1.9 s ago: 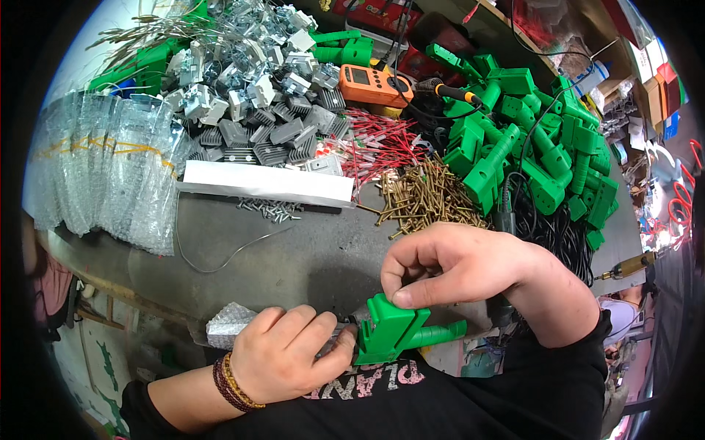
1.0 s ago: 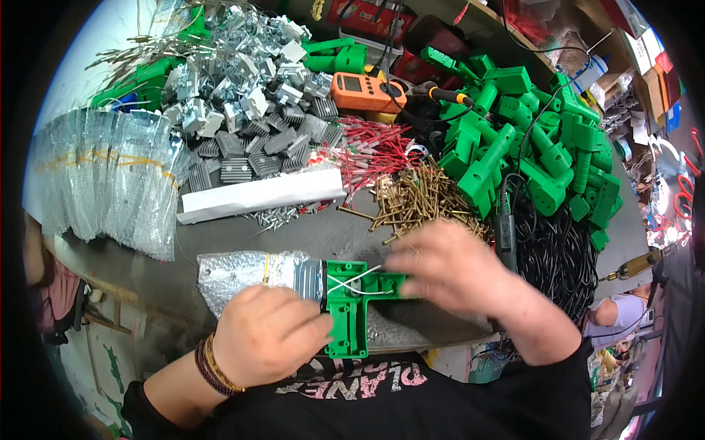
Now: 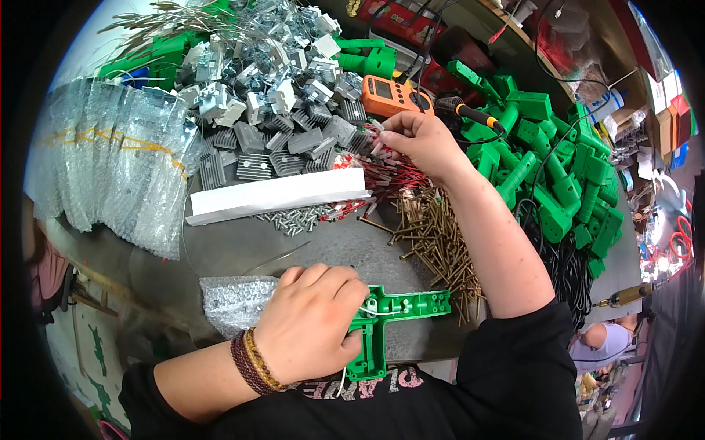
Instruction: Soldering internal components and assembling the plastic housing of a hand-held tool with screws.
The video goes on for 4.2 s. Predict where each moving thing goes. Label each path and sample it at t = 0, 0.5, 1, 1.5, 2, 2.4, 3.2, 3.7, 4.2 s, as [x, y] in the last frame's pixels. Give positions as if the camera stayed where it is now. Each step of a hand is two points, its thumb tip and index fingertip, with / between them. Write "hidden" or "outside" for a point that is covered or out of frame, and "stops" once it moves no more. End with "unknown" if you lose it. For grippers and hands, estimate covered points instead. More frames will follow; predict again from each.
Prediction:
green tool housing with bubble-wrapped heating plate: [370, 307] [368, 307] [363, 320] [356, 352] [356, 357] [353, 364] [352, 363] [348, 369] [346, 374]
indicator light with red wires: [377, 134] [356, 153] [400, 338] [403, 282] hidden hidden hidden hidden hidden
left hand: [354, 329]/[351, 311] [367, 293]/[348, 296] [366, 286]/[337, 297] [369, 288]/[345, 297] [372, 288]/[350, 295] [373, 290]/[351, 295] [372, 289]/[351, 294] [371, 287]/[350, 293] [374, 296]/[354, 302]
right hand: [377, 139]/[376, 133] [358, 163]/[364, 148] [413, 334]/[397, 320] [406, 334]/[403, 325] [391, 320]/[394, 291] [388, 327]/[385, 293] [409, 314]/[394, 304] [394, 309]/[388, 293] [388, 315]/[385, 296]

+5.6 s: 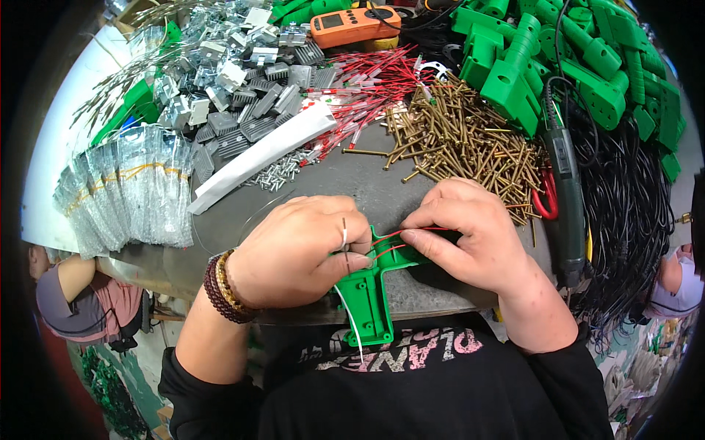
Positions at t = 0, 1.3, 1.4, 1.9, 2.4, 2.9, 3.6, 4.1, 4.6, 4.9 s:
green tool housing with bubble-wrapped heating plate: [361, 275] [343, 263] [345, 259] [351, 276] [355, 274] [359, 294] [364, 292] [366, 296] [363, 273] [358, 276]
indicator light with red wires: [388, 239] [420, 200] [424, 200] [421, 203] [409, 210] [397, 217] [399, 215] [398, 217] [384, 222] [384, 222]
left hand: [360, 265]/[354, 250] [188, 259]/[208, 258] [318, 264]/[307, 232] [343, 246]/[345, 222] [333, 244]/[335, 233] [348, 275]/[353, 262] [370, 277]/[361, 263] [372, 274]/[365, 265] [367, 264]/[366, 250] [364, 262]/[361, 250]
right hand: [413, 237]/[415, 229] [352, 244]/[353, 233] [355, 242]/[358, 230] [356, 253]/[357, 243] [372, 254]/[365, 234] [380, 271]/[392, 263] [396, 270]/[405, 264] [388, 262]/[404, 253] [335, 148]/[330, 143] [341, 145]/[334, 141]

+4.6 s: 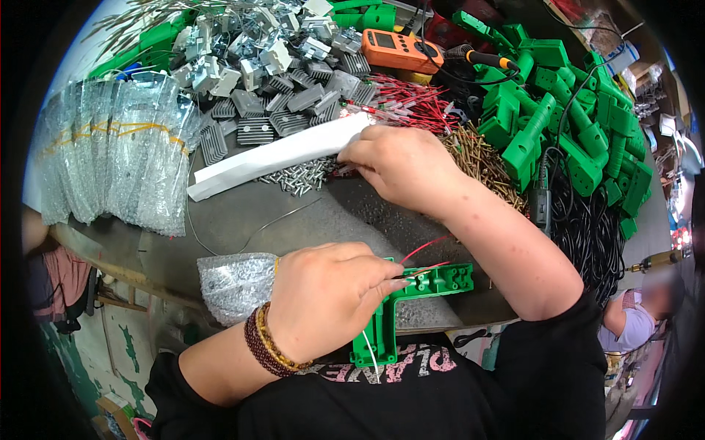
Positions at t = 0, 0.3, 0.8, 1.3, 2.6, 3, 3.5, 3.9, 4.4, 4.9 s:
green tool housing with bubble-wrapped heating plate: [389, 293] [385, 294] [385, 294] [390, 295] [392, 305] [388, 289] [390, 296] [395, 291] [381, 284] [375, 269]
indicator light with red wires: [422, 250] [422, 250] [422, 250] [422, 250] [422, 250] [422, 250] [422, 250] [422, 250] [408, 262] [418, 267]
small white insulating sleeve: hidden hidden hidden [430, 252] hidden [401, 252] [394, 249] [388, 246] [381, 243] [381, 243]
dark gray electric screwdriver: [540, 211] [540, 211] [540, 211] [540, 211] [540, 211] [540, 232] [554, 236] stops
left hand: [394, 284]/[394, 271] [392, 282]/[390, 271] [392, 275]/[390, 263] [397, 269]/[393, 260] [400, 279]/[394, 273] [394, 267]/[384, 260] [388, 275]/[389, 265] [389, 267]/[386, 262] [364, 252]/[358, 199] [384, 322]/[397, 311]
right hand: [361, 166]/[355, 158] [364, 163]/[355, 157] [427, 229]/[424, 215] [439, 258]/[437, 244] [433, 271]/[443, 265] [534, 277]/[539, 243] [420, 267]/[427, 256] [420, 265]/[439, 259] [432, 259]/[437, 248] [423, 341]/[415, 332]

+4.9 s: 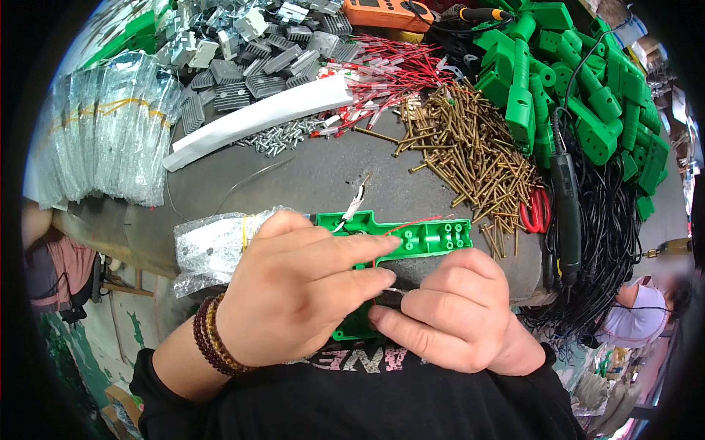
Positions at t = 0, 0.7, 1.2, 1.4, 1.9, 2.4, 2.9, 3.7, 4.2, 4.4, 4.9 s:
green tool housing with bubble-wrapped heating plate: [350, 231] [359, 223] [360, 226] [370, 223] [361, 220] [370, 222] [369, 236] [361, 249] stops
indicator light with red wires: [399, 229] [395, 228] [397, 228] [403, 227] [396, 228] [402, 229] [382, 226] [385, 232] stops
black power cord: hidden hidden hidden hidden hidden hidden hidden [663, 188] [676, 136] hidden [685, 195]
left hand: [360, 294]/[372, 281] [366, 290]/[369, 276] [364, 288]/[382, 262] [364, 293]/[380, 270] [371, 280]/[363, 277] [380, 286]/[372, 280] [354, 285]/[349, 280] [320, 294]/[316, 201] [544, 351]/[596, 277] [561, 360]/[583, 259] [566, 350]/[568, 269]
right hand: [406, 319]/[392, 307] [406, 283]/[409, 263] [404, 280]/[414, 273] [403, 285]/[416, 279] [403, 285]/[419, 279] [420, 323]/[452, 297] [367, 288]/[410, 285] [663, 200]/[663, 196] [616, 102]/[587, 74] [672, 112]/[662, 91] [678, 169]/[668, 166]

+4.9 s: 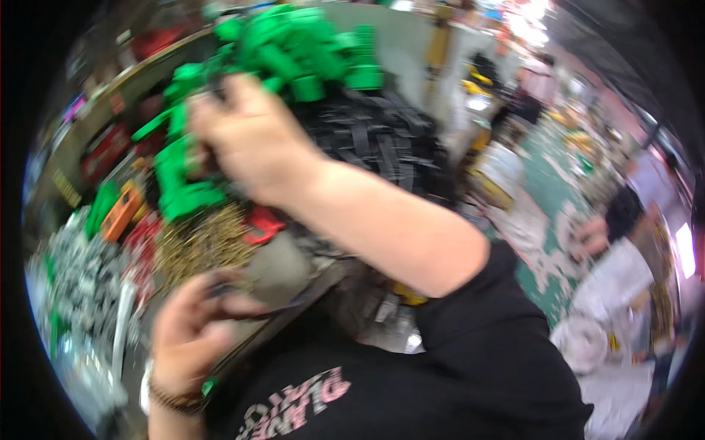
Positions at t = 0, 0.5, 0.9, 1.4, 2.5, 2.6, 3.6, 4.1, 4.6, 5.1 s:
black power cord: [215, 88] [249, 145] [255, 281] [254, 276] [232, 274] [218, 275] [216, 285] [223, 289] [221, 286] [217, 285]
small white insulating sleeve: hidden hidden hidden hidden hidden [189, 386] [196, 375] [217, 373] hidden hidden
left hand: [232, 328]/[228, 267] [204, 346]/[208, 340] [228, 385]/[215, 387] [142, 307]/[136, 296] [182, 394]/[164, 381] [199, 398]/[180, 387] [205, 385]/[189, 382] [221, 388]/[209, 379] [198, 396]/[185, 385] [197, 372]/[182, 358]
right hand: [190, 100]/[198, 106] [261, 127]/[271, 105] [250, 376]/[247, 361] [222, 352]/[219, 359] [214, 353]/[210, 352] [210, 356]/[211, 353] [212, 375]/[213, 358] [224, 390]/[207, 365] [217, 373]/[215, 366] [204, 358]/[209, 357]

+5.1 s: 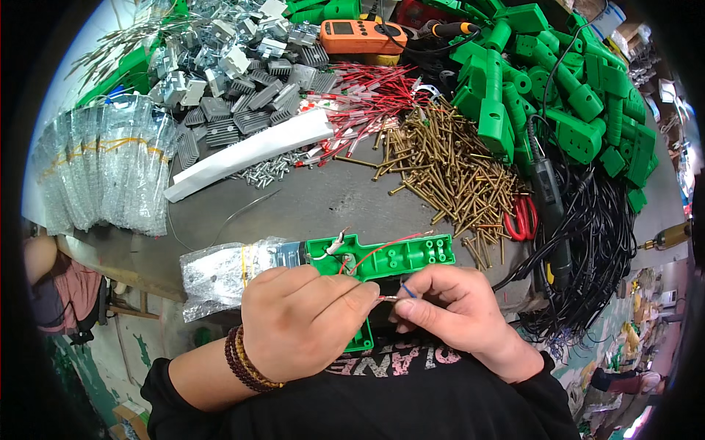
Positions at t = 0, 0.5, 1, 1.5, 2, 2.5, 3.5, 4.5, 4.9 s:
green tool housing with bubble-wrapped heating plate: [334, 261] [333, 258] [332, 260] [331, 260] [334, 261] [335, 261] [386, 266] [357, 331] [359, 337]
indicator light with red wires: [363, 258] [363, 258] [363, 258] [363, 258] [363, 258] [363, 258] [411, 243] [421, 254] [422, 258]
black power cord: [518, 272] [510, 268] [508, 270] [504, 267] [507, 263] [508, 262] [537, 253] [522, 256] [532, 250]
left hand: [359, 307]/[370, 288] [363, 302]/[373, 284] [361, 305]/[375, 290] [366, 313]/[369, 304] [367, 313]/[372, 303] [367, 317]/[375, 308] [378, 261]/[380, 242] [398, 266]/[405, 252] [402, 268]/[405, 261]
right hand: [397, 308]/[396, 304] [392, 293]/[392, 285] [390, 294]/[394, 287] [397, 325]/[402, 311] [397, 315]/[399, 301] [400, 321]/[400, 305] [429, 293]/[431, 277] [406, 277]/[417, 273] [424, 266]/[436, 254]

